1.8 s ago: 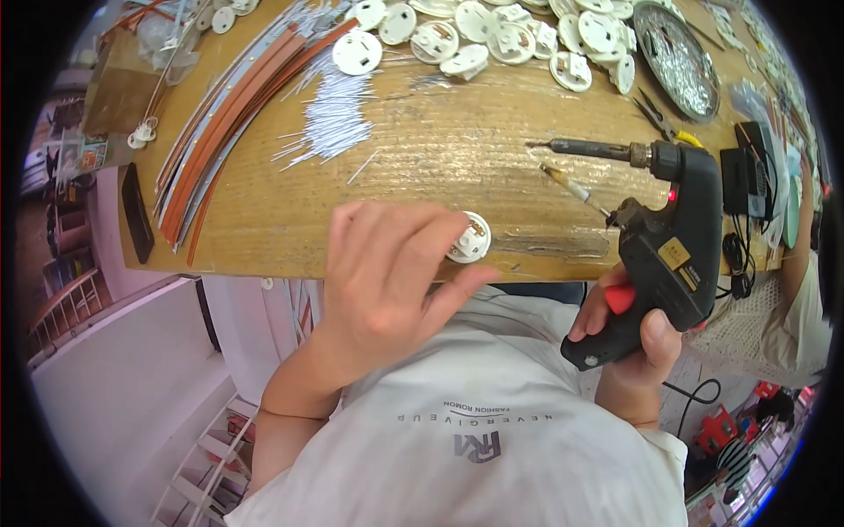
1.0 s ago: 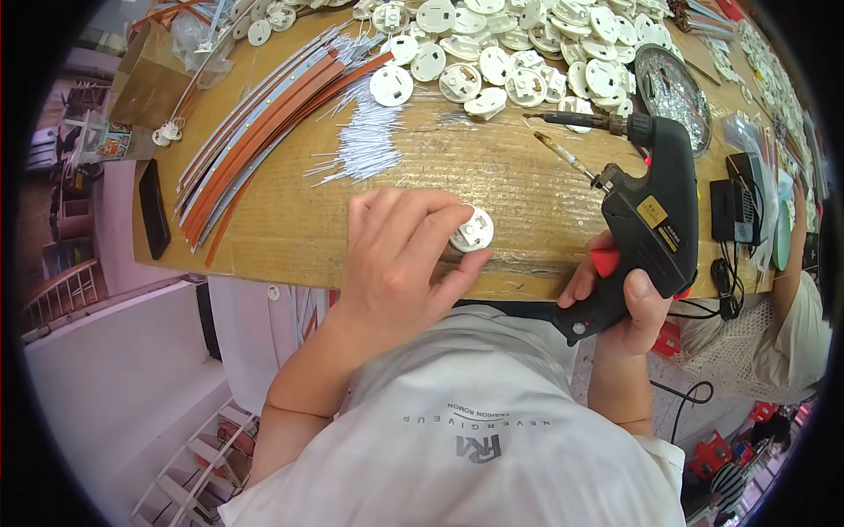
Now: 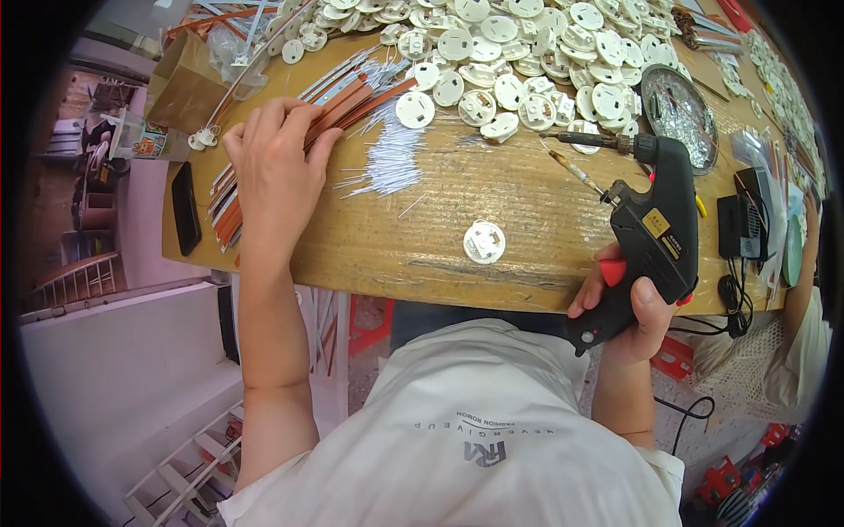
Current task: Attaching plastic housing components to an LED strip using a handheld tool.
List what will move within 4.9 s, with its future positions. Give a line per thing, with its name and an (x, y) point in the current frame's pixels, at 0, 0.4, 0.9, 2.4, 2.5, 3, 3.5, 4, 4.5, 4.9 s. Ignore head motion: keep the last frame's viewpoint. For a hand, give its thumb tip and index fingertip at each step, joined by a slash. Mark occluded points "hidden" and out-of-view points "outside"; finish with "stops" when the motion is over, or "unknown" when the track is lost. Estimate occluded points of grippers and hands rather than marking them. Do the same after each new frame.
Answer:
black soldering gun: (655, 221) (655, 221) (634, 245) (634, 311) (632, 313) (639, 277) (581, 225) (587, 228) (617, 241) (636, 263)
left hand: (330, 129)/(318, 112) (311, 121)/(307, 118) (453, 315)/(465, 293) (462, 276)/(474, 276) (461, 275)/(473, 275) (462, 271)/(471, 272) (462, 273)/(468, 274) (463, 274)/(468, 275) (467, 272)/(471, 274) (473, 278)/(479, 272)
right hand: (646, 278)/(607, 240) (645, 282)/(606, 241) (569, 302)/(570, 242) (591, 358)/(592, 322) (591, 352)/(589, 336) (604, 333)/(583, 280) (562, 293)/(538, 250) (569, 292)/(537, 233) (597, 303)/(557, 243) (608, 324)/(582, 263)

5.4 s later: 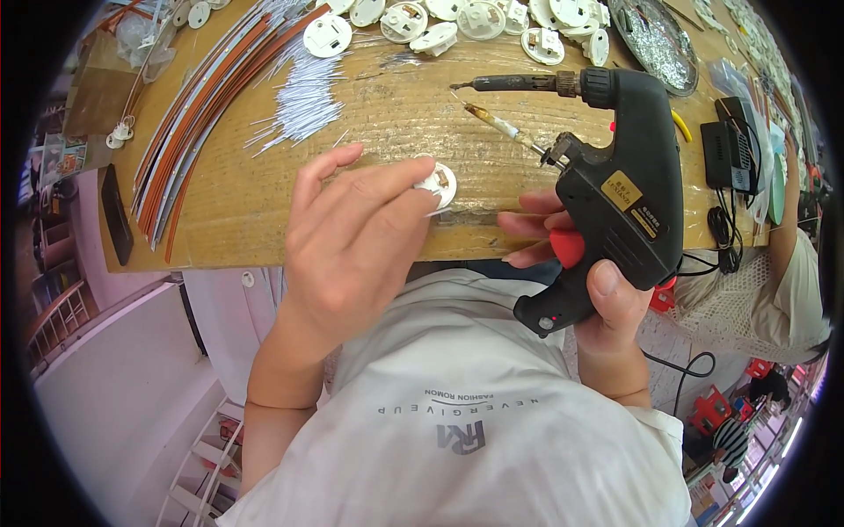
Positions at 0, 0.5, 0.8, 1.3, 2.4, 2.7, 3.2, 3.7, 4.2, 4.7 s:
black soldering gun: (622, 190) (579, 188) (574, 181) (554, 168) (599, 274) (589, 291) (588, 294) (580, 302) (579, 302) (594, 296)
round white plastic housing: (438, 187) (438, 204) (442, 216) (436, 216) (426, 213) stops
white and orange LED strip: hidden (383, 227) (379, 238) (384, 246) hidden hidden hidden hidden hidden hidden
left hand: (417, 213)/(424, 197) (416, 214)/(416, 203) (420, 219)/(422, 210) (422, 234)/(422, 229) (411, 227)/(395, 230) (412, 221)/(394, 226) stops
right hand: (598, 268)/(553, 186) (553, 291)/(497, 197) (548, 275)/(496, 188) (539, 261)/(489, 172) (577, 330)/(571, 301) (565, 319)/(566, 299) (559, 316)/(562, 292) (548, 348)/(557, 295) (549, 343)/(564, 299) (565, 322)/(570, 297)

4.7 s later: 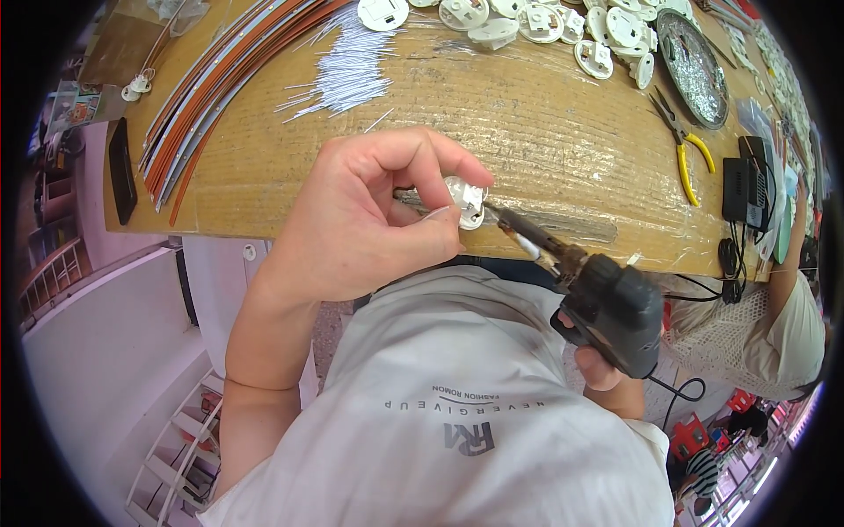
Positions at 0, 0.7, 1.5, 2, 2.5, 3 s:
black soldering gun: (612, 308) (622, 300) (633, 308) (633, 277) (524, 177) (573, 131)
round white plastic housing: (464, 203) (459, 203) (453, 202) (431, 210) (431, 210) (453, 208)
right hand: (581, 331)/(589, 307) (583, 339)/(584, 307) (586, 344)/(586, 311) (578, 339)/(577, 295) (482, 277)/(492, 215) (545, 220)/(501, 165)

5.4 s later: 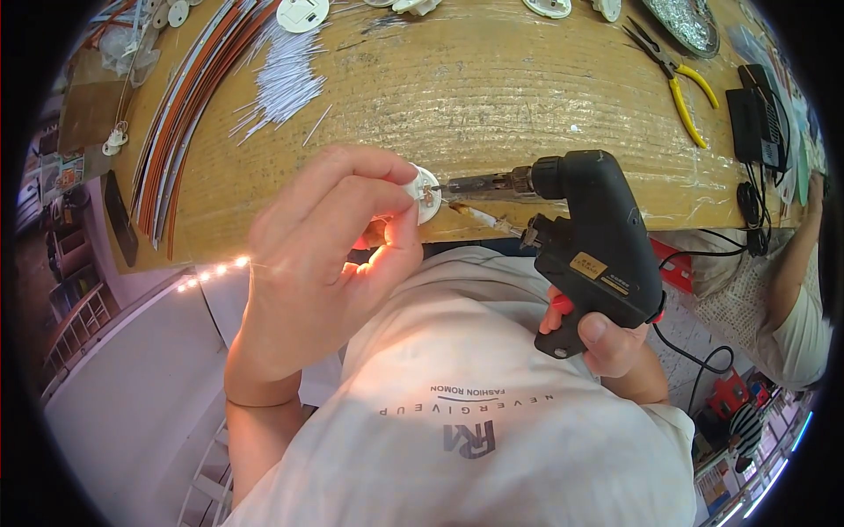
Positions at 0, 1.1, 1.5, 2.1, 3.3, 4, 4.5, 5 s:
black soldering gun: (600, 248) (596, 248) (634, 241) (652, 240) (658, 168) (647, 160) (632, 159) (634, 165)
round white plastic housing: (422, 194) hidden hidden (421, 193) (358, 288) (141, 106) (181, 67) (180, 69)
white and orange LED strip: (231, 267) hidden hidden (237, 262) (139, 158) hidden (94, 52) (101, 68)
right hand: (576, 317)/(560, 284) (579, 325)/(562, 288) (617, 314)/(580, 283) (625, 319)/(586, 270) (644, 256)/(591, 195) (638, 246)/(587, 185) (622, 243)/(584, 191) (619, 249)/(583, 190)

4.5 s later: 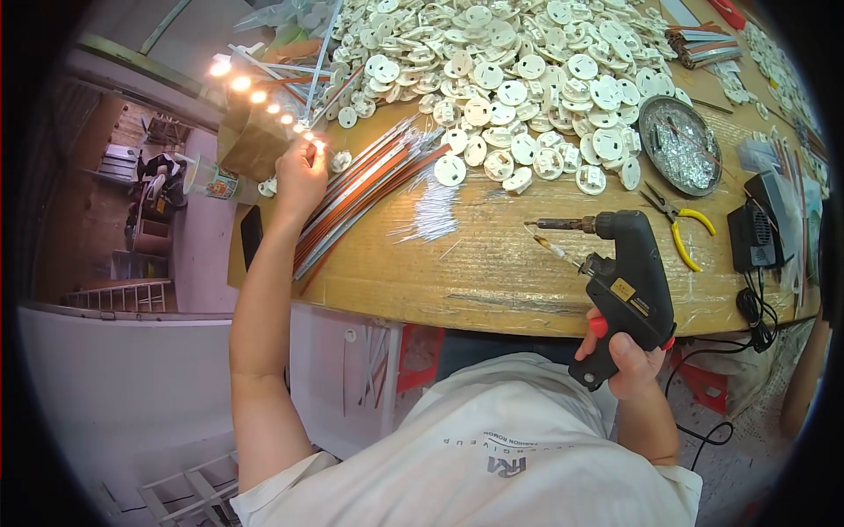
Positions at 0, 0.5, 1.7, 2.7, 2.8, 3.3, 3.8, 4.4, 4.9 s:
black soldering gun: (629, 285) (630, 288) (639, 285) (639, 279) (640, 279) (639, 284) (665, 285) (665, 278) (657, 282)
round white plastic housing: (340, 161) (341, 163) (343, 162) (333, 147) (325, 143) (360, 199) (380, 368) (367, 330) (373, 335)
white and orange LED strip: (270, 107) (277, 126) (291, 130) (245, 105) (222, 105) (199, 153) (253, 340) (296, 344) (334, 327)
left hand: (321, 146)/(322, 143) (330, 152)/(325, 158) (332, 154)/(327, 158) (315, 135)/(318, 131) (304, 126)/(310, 123) (310, 172)/(316, 164) (346, 359)/(349, 357) (341, 327)/(347, 327) (336, 327)/(348, 332)
right hand: (617, 338)/(599, 307) (615, 342)/(599, 307) (622, 340)/(602, 299) (622, 335)/(609, 290) (622, 336)/(609, 291) (624, 340)/(609, 295) (646, 336)/(620, 295) (649, 336)/(624, 287) (630, 340)/(616, 291)

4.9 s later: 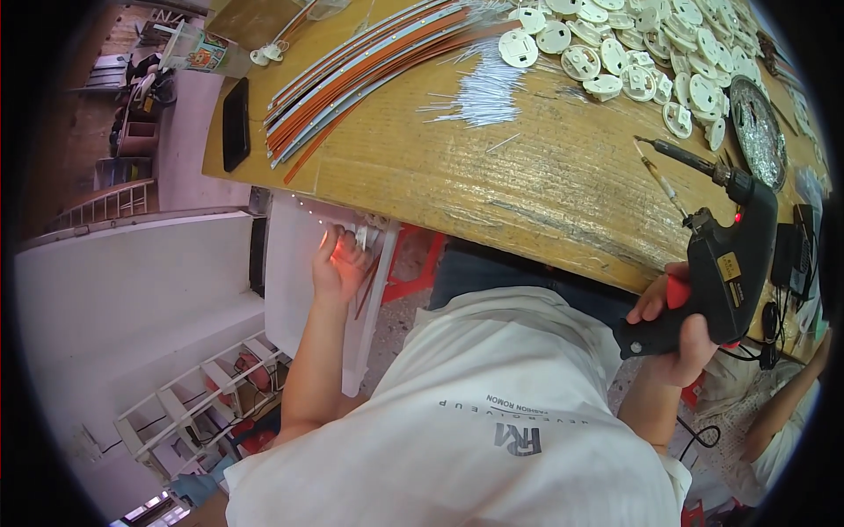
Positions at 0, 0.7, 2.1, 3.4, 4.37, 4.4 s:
black soldering gun: (729, 263) (512, 244) (702, 218) (730, 217) (710, 209) (710, 209)
round white plastic housing: (367, 237) (437, 296) (342, 253) hidden hidden hidden
white and orange LED strip: (322, 224) (352, 252) (292, 322) hidden hidden hidden
LED strip with attached housing: (295, 18) (295, 18) (295, 18) outside outside outside
left hand: (325, 224)/(339, 231) (401, 306)/(401, 289) (314, 263)/(331, 247) (294, 36)/(286, 36) (269, 56)/(266, 46) (266, 58)/(263, 49)
right hand: (693, 319)/(678, 254) (478, 322)/(469, 293) (647, 279)/(630, 212) (692, 258)/(683, 204) (670, 251)/(665, 200) (670, 251)/(665, 200)

